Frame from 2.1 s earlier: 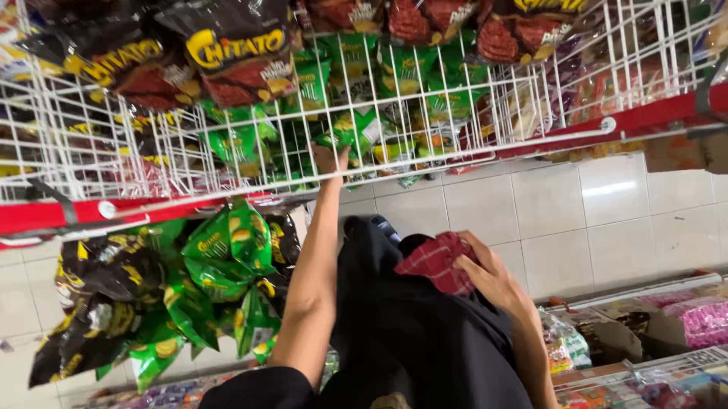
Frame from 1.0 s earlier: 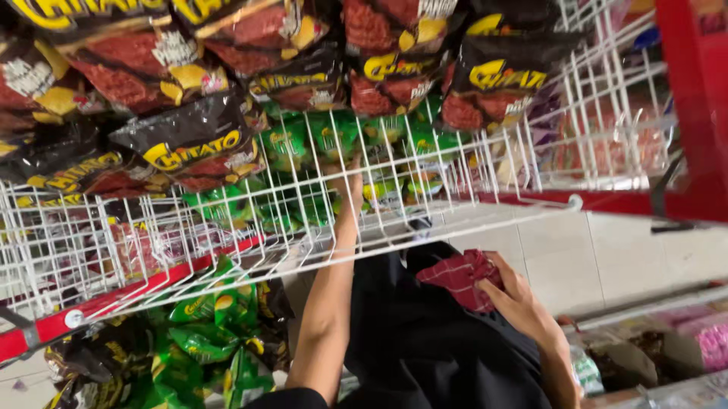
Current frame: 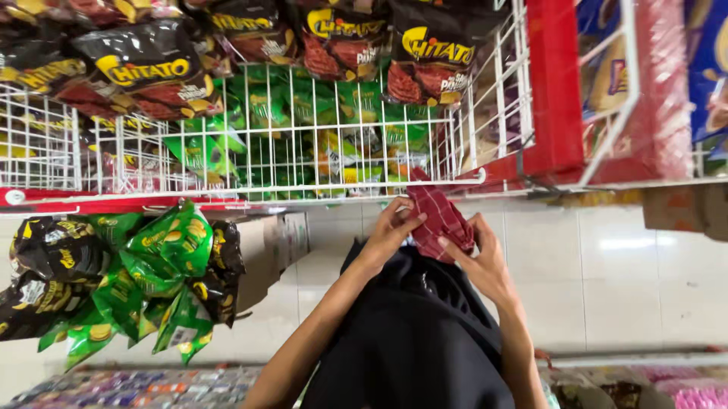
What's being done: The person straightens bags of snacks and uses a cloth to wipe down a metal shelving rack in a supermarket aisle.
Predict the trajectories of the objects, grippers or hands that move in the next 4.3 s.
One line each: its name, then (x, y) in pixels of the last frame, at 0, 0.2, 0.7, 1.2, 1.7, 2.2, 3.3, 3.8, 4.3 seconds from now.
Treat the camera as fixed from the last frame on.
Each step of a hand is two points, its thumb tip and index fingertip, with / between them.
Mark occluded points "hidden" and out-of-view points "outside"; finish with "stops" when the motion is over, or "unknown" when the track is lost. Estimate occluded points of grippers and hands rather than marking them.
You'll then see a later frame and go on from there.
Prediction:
red checked cloth: (438, 224) (432, 251) outside outside outside outside outside outside outside
left hand: (422, 218)/(416, 212) (421, 246)/(404, 228) (283, 373)/(288, 351) outside outside outside outside outside outside
right hand: (439, 239)/(458, 235) (439, 273)/(457, 240) outside/(340, 403) outside outside outside/(82, 403) outside outside outside

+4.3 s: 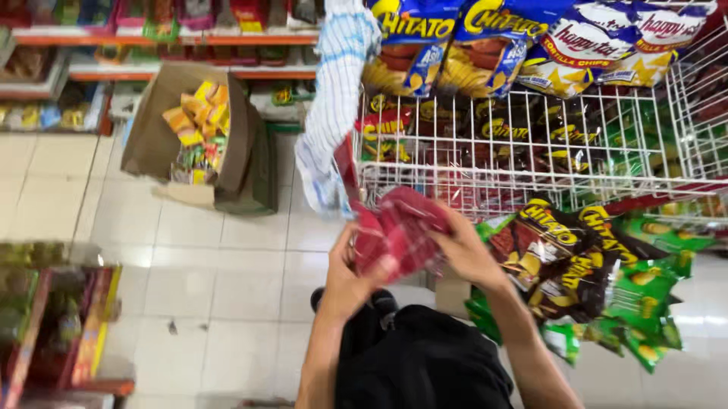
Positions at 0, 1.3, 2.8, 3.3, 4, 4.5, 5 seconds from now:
red checked cloth: (395, 234) (404, 73) (374, 41) (509, 291) (470, 280) (471, 288) (451, 285)
blue and white checked cloth: (336, 102) (336, 102) (336, 102) (336, 102) (383, 148) (400, 201) (354, 276)
left hand: (381, 258)/(375, 232) (365, 209)/(347, 149) (357, 43)/(355, 30) (468, 360)/(518, 345) (344, 211)/(341, 195) (364, 242)/(365, 233) (360, 295)/(362, 290)
right hand: (424, 228)/(418, 207) (416, 214)/(445, 186) (593, 389)/(565, 344) (476, 286)/(499, 254) (459, 278)/(470, 257) (456, 293)/(457, 273) (426, 290)/(413, 275)

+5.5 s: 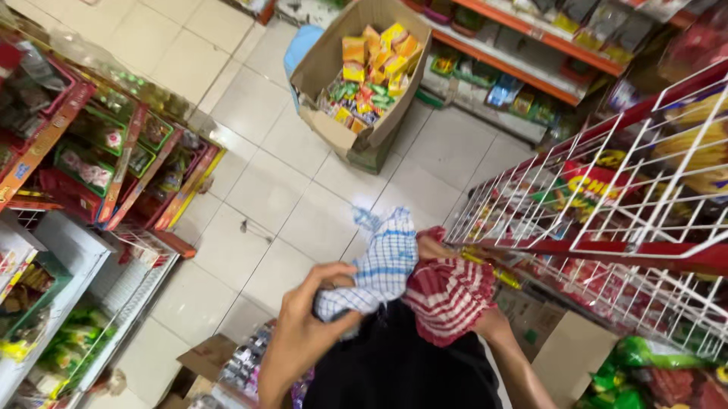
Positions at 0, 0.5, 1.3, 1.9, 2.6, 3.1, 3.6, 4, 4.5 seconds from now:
red checked cloth: (448, 298) (416, 269) (365, 127) (334, 172) outside outside outside outside outside
blue and white checked cloth: (375, 267) (360, 223) (346, 119) stops
left hand: (365, 314)/(354, 269) (309, 207)/(337, 177) (334, 144)/(353, 107) (337, 158)/(357, 154) (342, 377)/(423, 326) outside (463, 389)/(481, 402) (517, 397)/(549, 404) outside
right hand: (445, 305)/(440, 281) (419, 277)/(425, 250) (363, 133)/(372, 117) (324, 219)/(334, 233) outside outside outside outside outside

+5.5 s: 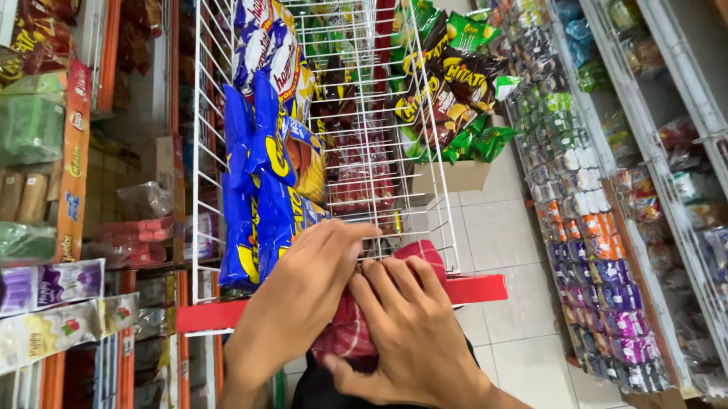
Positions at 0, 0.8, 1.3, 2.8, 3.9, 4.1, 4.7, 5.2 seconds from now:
red checked cloth: (364, 312) (297, 281) (329, 266) (350, 268) (371, 284) (278, 299) (375, 281) (355, 289)
left hand: (354, 254)/(371, 232) (213, 238)/(229, 223) (347, 261)/(320, 239) (385, 289)/(387, 286) (392, 288)/(399, 295) (295, 298)/(287, 299) (401, 281)/(397, 285) (378, 286)/(365, 292)
right hand: (326, 357)/(356, 273) (248, 313)/(272, 267) (391, 240)/(411, 257) (405, 248)/(419, 253) (414, 239)/(425, 251) (413, 238)/(426, 251) (414, 253)/(425, 249) (508, 278)/(432, 262)

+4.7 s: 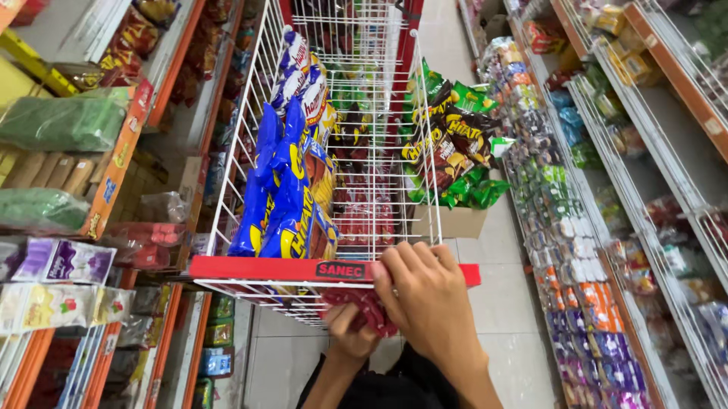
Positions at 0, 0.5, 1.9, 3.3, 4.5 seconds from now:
red checked cloth: (358, 307) (339, 312) (432, 311) (386, 319) (338, 309)
left hand: (383, 309)/(377, 310) (360, 311)/(348, 316) (463, 310)/(445, 317) (389, 321)/(375, 322) (338, 300)/(327, 308)
right hand: (378, 268)/(389, 267) (452, 286)/(395, 278) (508, 277)/(428, 269) (440, 304)/(466, 266) (440, 293)/(468, 266)

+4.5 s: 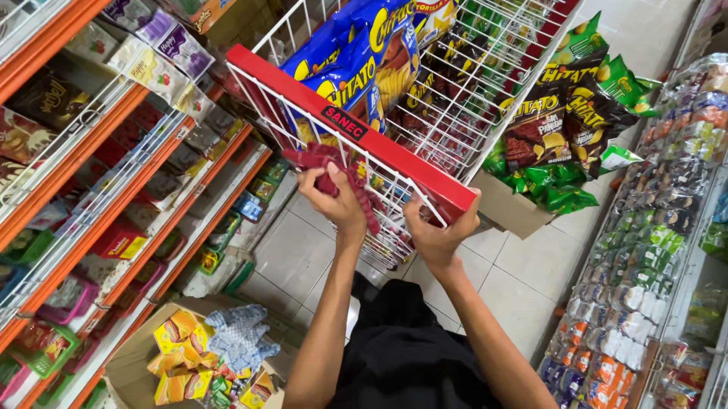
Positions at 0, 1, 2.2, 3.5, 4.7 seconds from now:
red checked cloth: (330, 176) (316, 188) (330, 169) (352, 195) (367, 235)
left hand: (333, 169)/(321, 171) (313, 174)/(305, 179) (340, 170)/(330, 168) (349, 177)/(363, 175) (371, 226)/(374, 227)
right hand: (413, 196)/(449, 183) (422, 222)/(481, 223) (479, 196)/(536, 213) (405, 234)/(424, 226) (482, 324)/(475, 316)

